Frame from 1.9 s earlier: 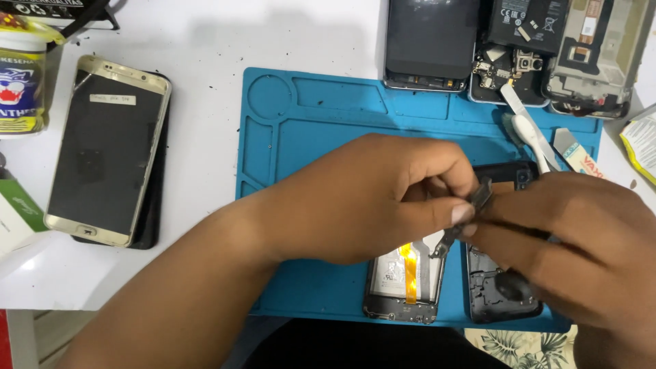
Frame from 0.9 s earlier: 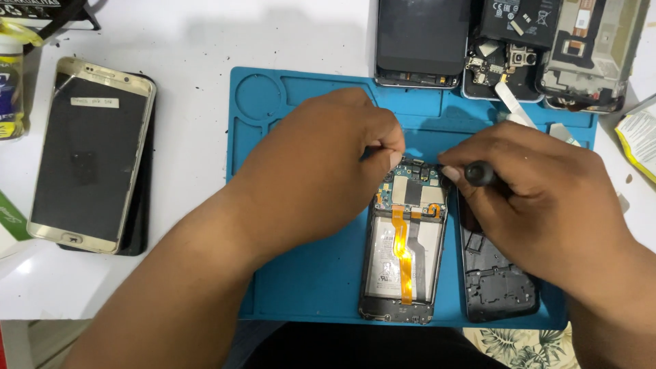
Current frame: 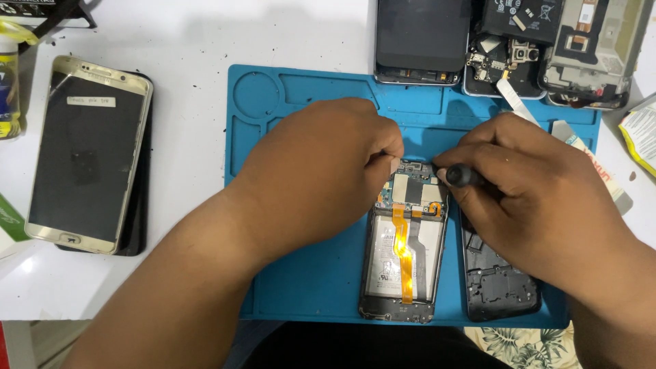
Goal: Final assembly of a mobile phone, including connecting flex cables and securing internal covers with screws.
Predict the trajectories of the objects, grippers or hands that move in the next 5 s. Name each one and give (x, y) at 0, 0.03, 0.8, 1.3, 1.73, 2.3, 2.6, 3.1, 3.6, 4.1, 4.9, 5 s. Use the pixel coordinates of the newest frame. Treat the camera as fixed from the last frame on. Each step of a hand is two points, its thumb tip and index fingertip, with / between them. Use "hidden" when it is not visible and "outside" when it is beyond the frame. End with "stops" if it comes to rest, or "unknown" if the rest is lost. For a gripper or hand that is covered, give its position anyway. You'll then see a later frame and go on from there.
black and yellow screwdriver: (468, 177) (469, 177) (477, 176) (483, 180) (640, 144) (598, 148) (572, 150) (620, 142) (560, 133) (553, 134) (554, 142) (555, 142)
narrow black internal cover bracket: (414, 168) (414, 168) (423, 171) (426, 172) (438, 170) stops
left hand: (384, 155)/(375, 184) (384, 155)/(373, 186) (375, 164)/(410, 184) (378, 159)/(398, 184) (375, 163)/(410, 193) (382, 165)/(413, 192) (379, 172)/(410, 197) (379, 172)/(399, 190) (413, 204)/(393, 189) (411, 189)/(397, 178) stops
right hand: (462, 177)/(443, 161) (462, 177)/(443, 161) (470, 176)/(450, 160) (470, 180)/(448, 162) outside/(587, 108) (545, 134)/(600, 61) (537, 136)/(582, 71) (574, 120)/(627, 53) (558, 135)/(613, 45) (555, 133)/(604, 46) (550, 147)/(623, 51) (549, 142)/(577, 72)

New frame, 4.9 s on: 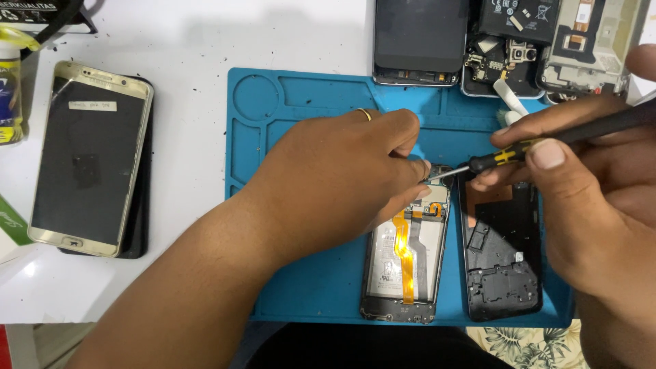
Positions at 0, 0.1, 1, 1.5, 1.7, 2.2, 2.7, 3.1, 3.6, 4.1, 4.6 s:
black and yellow screwdriver: (554, 140) (554, 140) (569, 139) stops
left hand: (411, 189)/(398, 176) (411, 189)/(396, 178) (408, 193)/(397, 180) (407, 177)/(388, 185) (401, 174)/(382, 186) (391, 166)/(386, 195) (394, 164)/(389, 191) (395, 164)/(392, 187) (391, 162)/(394, 188) (386, 163)/(394, 188) (390, 166)/(397, 186)
right hand: (549, 145)/(621, 49) (548, 141)/(576, 71) (556, 129)/(532, 126) (544, 133)/(524, 129) (547, 132)/(527, 127) (546, 131)/(527, 130) (537, 130)/(515, 133) (535, 132)/(512, 138) (537, 130)/(517, 132) (544, 131)/(522, 136) (536, 133)/(516, 133)

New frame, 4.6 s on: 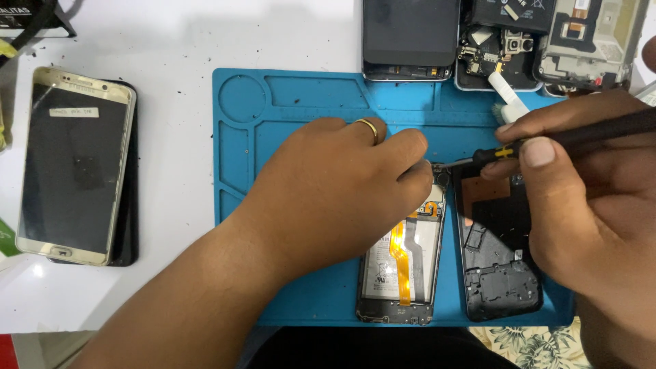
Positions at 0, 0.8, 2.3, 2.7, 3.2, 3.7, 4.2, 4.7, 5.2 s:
black and yellow screwdriver: (564, 138) (555, 161) (528, 188) (531, 188) (525, 190) (527, 186) (544, 174) (509, 190) (524, 175)
left hand: (381, 167)/(388, 188) (386, 180)/(384, 188) (388, 175)/(387, 182) (372, 169)/(371, 184) (362, 162)/(364, 181) (384, 158)/(375, 180) (393, 154)/(374, 166) (390, 152)/(382, 151) (389, 154)/(366, 170)
right hand: (529, 131)/(510, 130) (513, 167)/(496, 141) (501, 202)/(526, 166) (506, 200)/(506, 150) (498, 210)/(564, 173) (505, 207)/(546, 151) (528, 194)/(597, 118) (495, 207)/(505, 169) (486, 185)/(489, 147)

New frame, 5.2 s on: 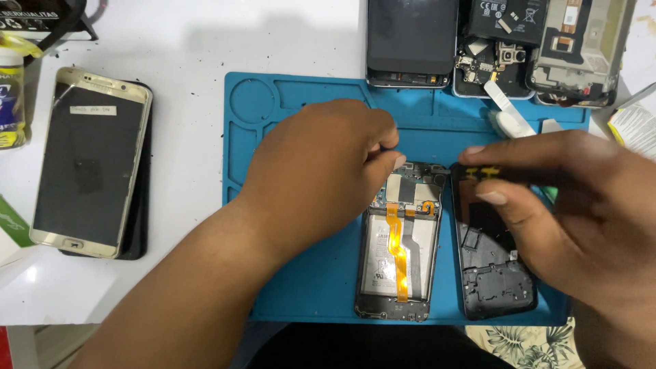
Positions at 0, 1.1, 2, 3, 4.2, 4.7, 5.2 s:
black and yellow screwdriver: (518, 175) (490, 244) (494, 202) (473, 169) (438, 208) (436, 225) (434, 228)
left hand: (391, 156)/(370, 170) (380, 159)/(360, 183) (372, 161)/(379, 180) (369, 163)/(389, 174) (367, 162)/(382, 171) (369, 163)/(379, 174) (373, 162)/(377, 176)
right hand: (483, 184)/(485, 149) (512, 252)/(487, 228) (498, 210)/(502, 194) (415, 170)/(431, 154) (458, 193)/(410, 176) (450, 194)/(411, 175) (453, 197)/(411, 177)

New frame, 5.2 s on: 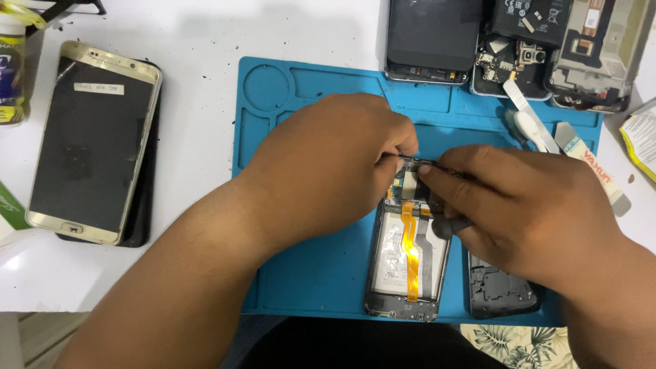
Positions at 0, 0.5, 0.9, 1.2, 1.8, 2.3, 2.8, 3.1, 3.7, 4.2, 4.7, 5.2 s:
black and yellow screwdriver: (448, 225) (594, 161) (559, 171) (553, 171) (553, 173) (529, 189) (537, 181) (526, 182) (537, 181) (537, 177) (520, 183) (521, 186)
left hand: (392, 156)/(394, 171) (390, 154)/(388, 179) (381, 151)/(388, 178) stops
right hand: (468, 195)/(427, 174) (638, 176)/(580, 127) (527, 164)/(515, 146) (520, 163)/(502, 154) (502, 180)/(551, 123) (484, 213)/(562, 145) (509, 198)/(535, 137) (483, 193)/(543, 154) (517, 202)/(595, 140) (508, 192)/(518, 149) (495, 197)/(540, 171) (492, 204)/(567, 168)

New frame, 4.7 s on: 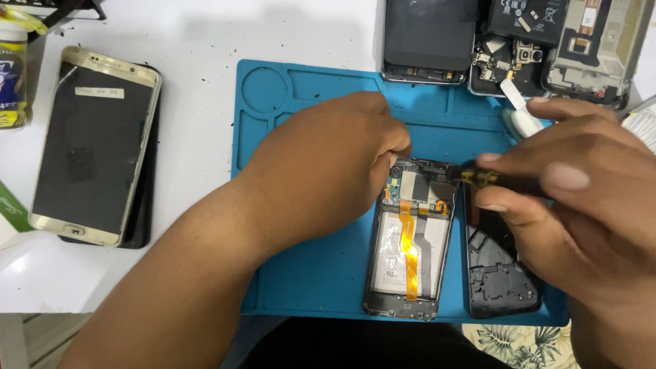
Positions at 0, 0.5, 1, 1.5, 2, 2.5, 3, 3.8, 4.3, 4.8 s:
black and yellow screwdriver: (515, 182) (515, 186) (534, 181) (610, 135) (626, 127) (599, 125) (530, 236) (521, 273) (577, 270) (588, 245)
narrow black internal cover bracket: (425, 166) (425, 166) (425, 166) (425, 166) (425, 166) (426, 166) (436, 164) (439, 170) stops
wide black internal cover plate: (504, 282) (504, 282) (504, 282) (504, 282) (504, 282) (504, 282) (504, 282) (498, 277) (510, 237) (534, 194)
left hand: (382, 152)/(392, 170) (379, 152)/(393, 168) (381, 151)/(390, 172) (383, 150)/(391, 173) (397, 150)/(408, 139) (474, 292)/(414, 243) (434, 293)/(419, 221) (439, 304)/(414, 229) (443, 271)/(417, 211) (457, 275)/(438, 214)
right hand: (490, 197)/(533, 171) (487, 204)/(558, 168) (512, 199)/(571, 141) (584, 135)/(545, 122) (607, 124)/(620, 94) (597, 153)/(592, 114) (533, 263)/(531, 230) (524, 290)/(523, 268) (520, 264)/(528, 234) (530, 220)/(544, 208)

